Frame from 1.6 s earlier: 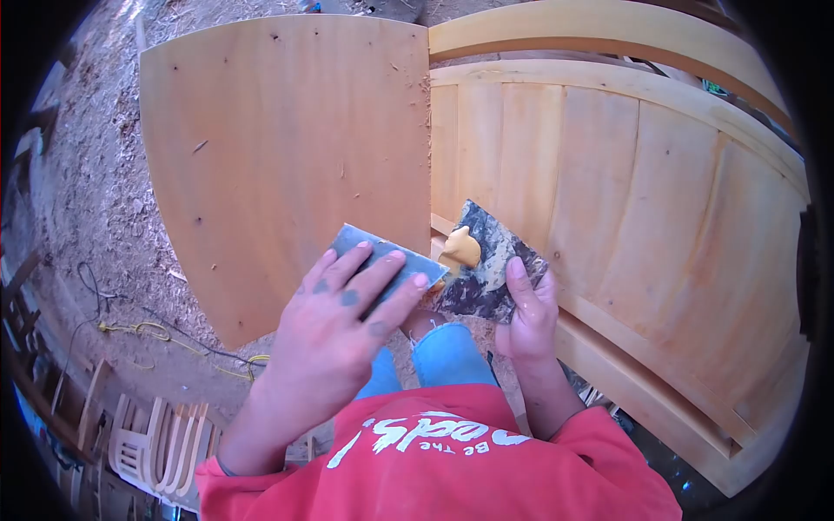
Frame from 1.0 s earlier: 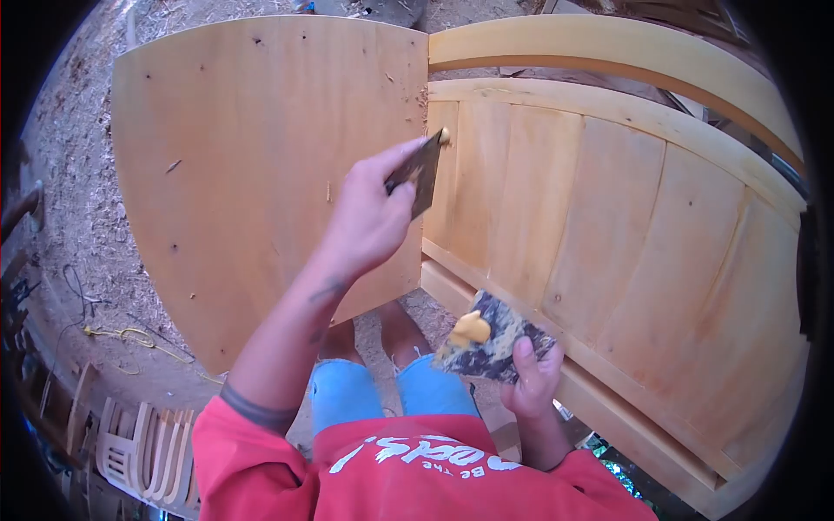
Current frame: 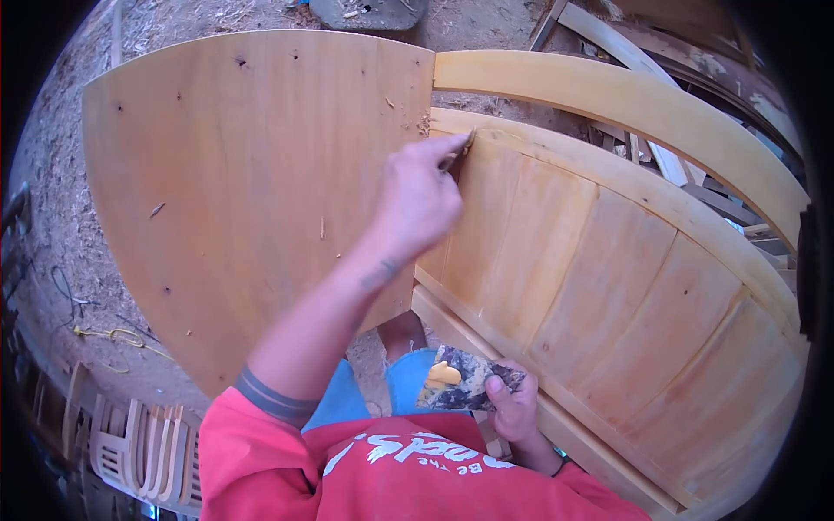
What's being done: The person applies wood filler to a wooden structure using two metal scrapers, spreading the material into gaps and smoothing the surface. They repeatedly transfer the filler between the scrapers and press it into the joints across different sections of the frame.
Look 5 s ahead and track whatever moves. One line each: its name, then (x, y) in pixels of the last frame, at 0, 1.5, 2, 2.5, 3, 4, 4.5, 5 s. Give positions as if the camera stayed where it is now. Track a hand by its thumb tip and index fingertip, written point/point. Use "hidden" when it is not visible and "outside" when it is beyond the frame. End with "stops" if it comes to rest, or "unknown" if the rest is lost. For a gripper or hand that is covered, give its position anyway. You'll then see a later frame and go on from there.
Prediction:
metal scraper with shiny face: (457, 154) (461, 161) (441, 254) (450, 251) (457, 231) (418, 314) (423, 300) (429, 162)
left hand: (440, 172)/(464, 138) (422, 201)/(485, 174) (434, 287)/(474, 272) (431, 279)/(483, 263) (448, 263)/(486, 251) (423, 348)/(446, 337) (424, 331)/(455, 320) (417, 183)/(435, 148)

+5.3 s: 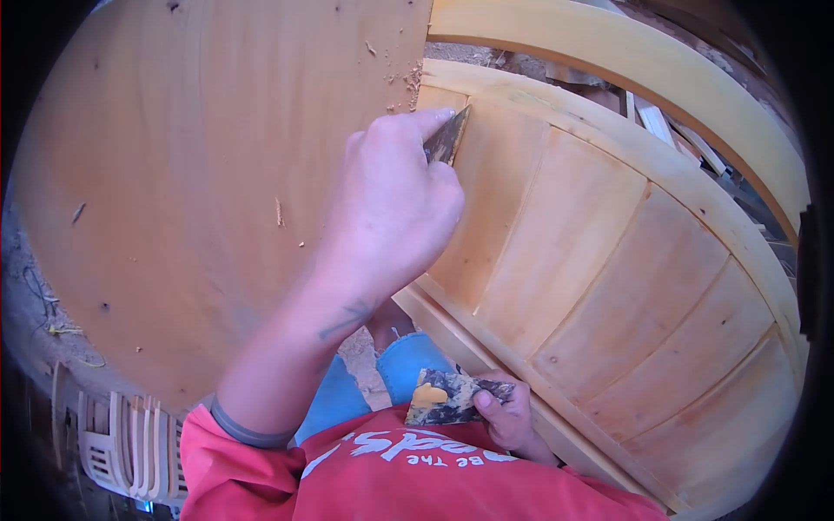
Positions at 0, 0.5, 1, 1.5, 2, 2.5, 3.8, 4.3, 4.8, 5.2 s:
metal scraper with shiny face: (447, 138) (443, 182) (455, 204) (436, 170) (519, 296) (455, 204) (456, 213) (400, 270) (422, 265) (428, 273)
stained metal scraper with filler blob: (453, 397) (452, 397) (451, 396) (450, 396) (497, 393) (449, 396) (451, 401) (448, 411) stops
left hand: (428, 166)/(449, 127) (422, 200)/(471, 157) (423, 223)/(471, 190) (416, 202)/(436, 172) (487, 301)/(525, 252) (423, 219)/(467, 185) (421, 226)/(461, 197) (391, 288)/(403, 249) (416, 282)/(424, 246) (423, 288)/(430, 254)
right hand: (481, 395)/(461, 384) (478, 393)/(459, 383) (480, 392)/(462, 382) (475, 394)/(458, 385) (472, 392)/(455, 383) (475, 389)/(457, 379) (470, 398)/(456, 390) (472, 405)/(454, 399) (466, 415)/(453, 407) (465, 418)/(452, 410)

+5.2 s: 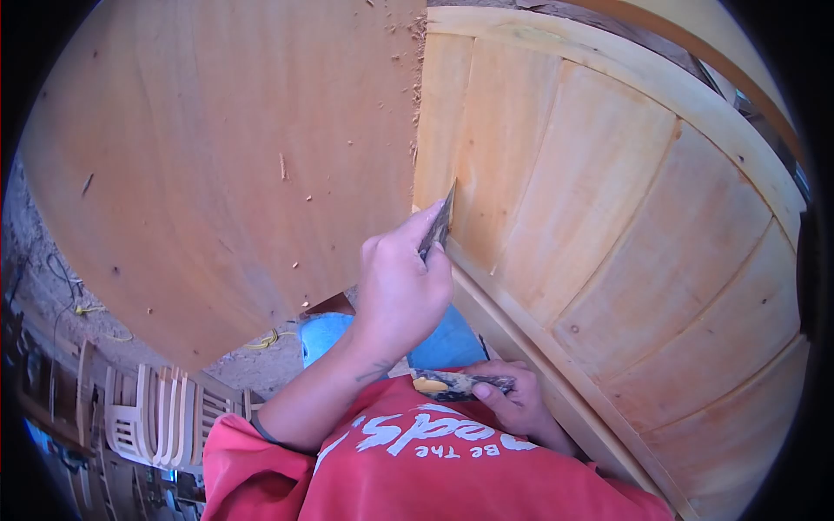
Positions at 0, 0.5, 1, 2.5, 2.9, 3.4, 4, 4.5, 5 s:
metal scraper with shiny face: (438, 225) (442, 222) (493, 302) (464, 270) (491, 272) (457, 221) (453, 289) (425, 292) (339, 365)
stained metal scraper with filler blob: (457, 386) (458, 386) (460, 409) (456, 384) (469, 385) (455, 385) (454, 388) (457, 396) (441, 399)
left hand: (432, 242)/(441, 206) (437, 243)/(446, 207) (470, 321)/(508, 285) (437, 277)/(466, 238) (457, 282)/(495, 238) (428, 239)/(471, 215) (414, 285)/(459, 270) (416, 294)/(439, 274) (326, 370)/(329, 344)
right hand: (475, 388)/(463, 378) (476, 389)/(463, 379) (475, 411)/(462, 402) (469, 382)/(458, 373) (468, 383)/(458, 374) (469, 386)/(460, 375) (474, 384)/(464, 370) (481, 391)/(469, 376) (475, 391)/(455, 363)

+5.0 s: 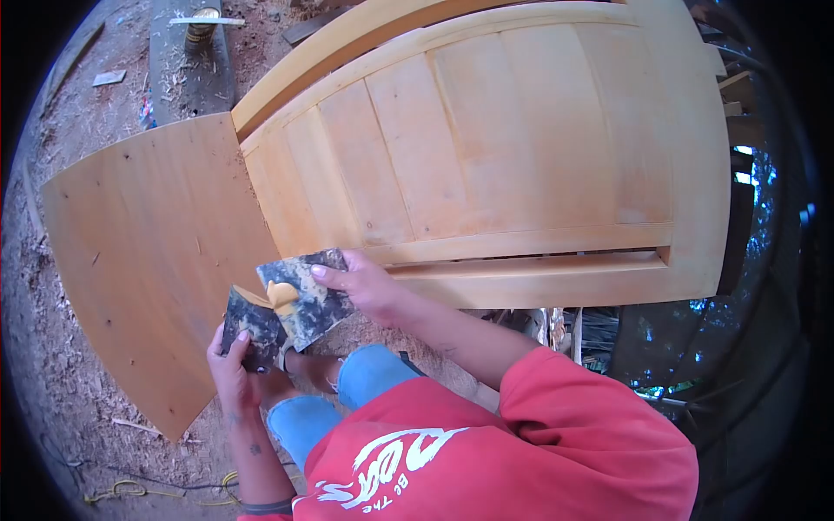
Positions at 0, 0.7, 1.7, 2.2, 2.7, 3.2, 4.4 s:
metal scraper with shiny face: (254, 330) (259, 364) (269, 303) (285, 274) (308, 290) (303, 281) (234, 259)
stained metal scraper with filler blob: (308, 297) (325, 327) (363, 340) (359, 350) (357, 345) (357, 343) (332, 318)
left hand: (246, 332)/(243, 316) (247, 379)/(240, 354) (267, 306)/(263, 286) (283, 286)/(283, 257) (308, 312)/(311, 286) (291, 296)/(298, 263) (232, 264)/(230, 243)
right hand: (313, 267)/(301, 269) (332, 298)/(311, 293) (368, 325)/(363, 326) (363, 337)/(360, 340) (365, 336)/(357, 339) (363, 332)/(359, 336) (341, 301)/(335, 302)

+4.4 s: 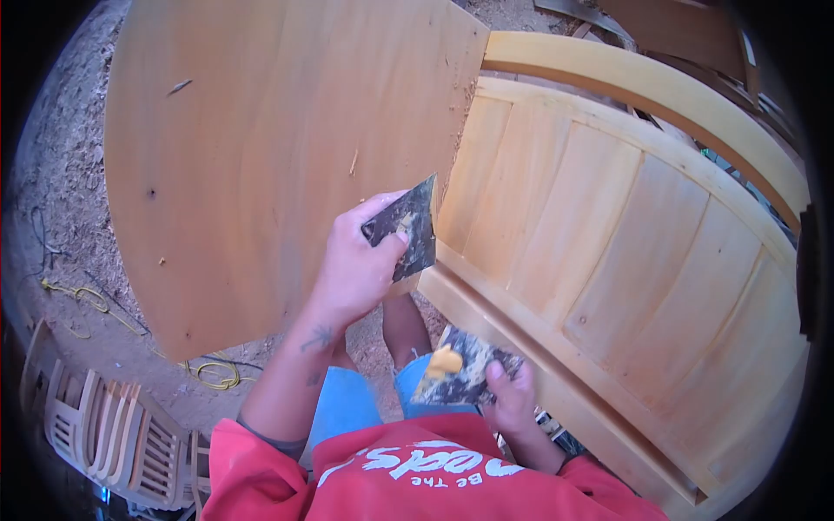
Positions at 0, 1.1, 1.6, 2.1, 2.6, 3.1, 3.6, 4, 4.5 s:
metal scraper with shiny face: (404, 231) (362, 261) (322, 322) (332, 280) (430, 189) (466, 135) (498, 128) (320, 299) (323, 403)
stained metal scraper with filler blob: (464, 370) (395, 364) (408, 383) (420, 368) (439, 361) (447, 361) (466, 337) (473, 317) (442, 327)
left hand: (400, 239)/(409, 202) (352, 279)/(332, 239) (319, 346)/(281, 298) (327, 291)/(315, 251) (425, 197)/(443, 165) (465, 148)/(479, 126) (505, 123)/(513, 111) (301, 336)/(304, 258) (324, 413)/(342, 362)
right hand: (490, 364)/(476, 352) (404, 360)/(393, 357) (418, 376)/(407, 372) (439, 361)/(425, 357) (462, 355)/(449, 349) (471, 350)/(453, 346) (501, 330)/(481, 318) (528, 317)/(507, 282) (490, 324)/(469, 287)

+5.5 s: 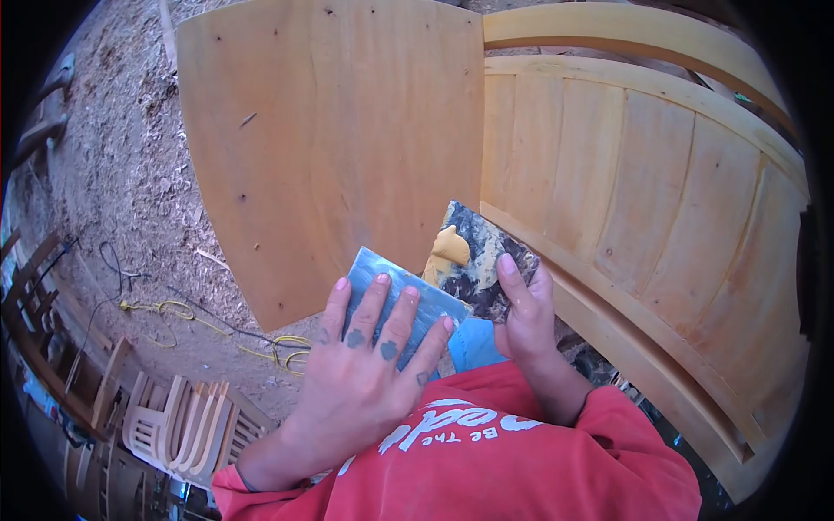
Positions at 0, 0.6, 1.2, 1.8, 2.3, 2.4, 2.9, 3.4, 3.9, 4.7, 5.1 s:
metal scraper with shiny face: (397, 309) (368, 300) (376, 302) (434, 308) (410, 303) (405, 306) (436, 325) (445, 320) (392, 307) (436, 296) (448, 303)
stained metal scraper with filler blob: (477, 262) (472, 273) (473, 273) (459, 258) (469, 237) (475, 232) (473, 233) (469, 234) (470, 246) (473, 262) (476, 250)
left hand: (402, 359)/(441, 323) (392, 360)/(405, 325) (384, 350)/(408, 293) (438, 359)/(444, 308) (426, 340)/(456, 302) (425, 343)/(445, 306) (427, 354)/(441, 292) (437, 347)/(446, 287) (376, 334)/(395, 274) (399, 336)/(467, 294) (419, 352)/(464, 299)
right hand: (505, 253)/(487, 241) (501, 258)/(482, 249) (501, 264)/(485, 256) (499, 258)/(471, 255) (523, 239)/(489, 220) (530, 235)/(496, 213) (498, 248)/(482, 233) (479, 253)/(475, 238) (500, 246)/(477, 234) (501, 252)/(474, 247) (505, 250)/(478, 259)

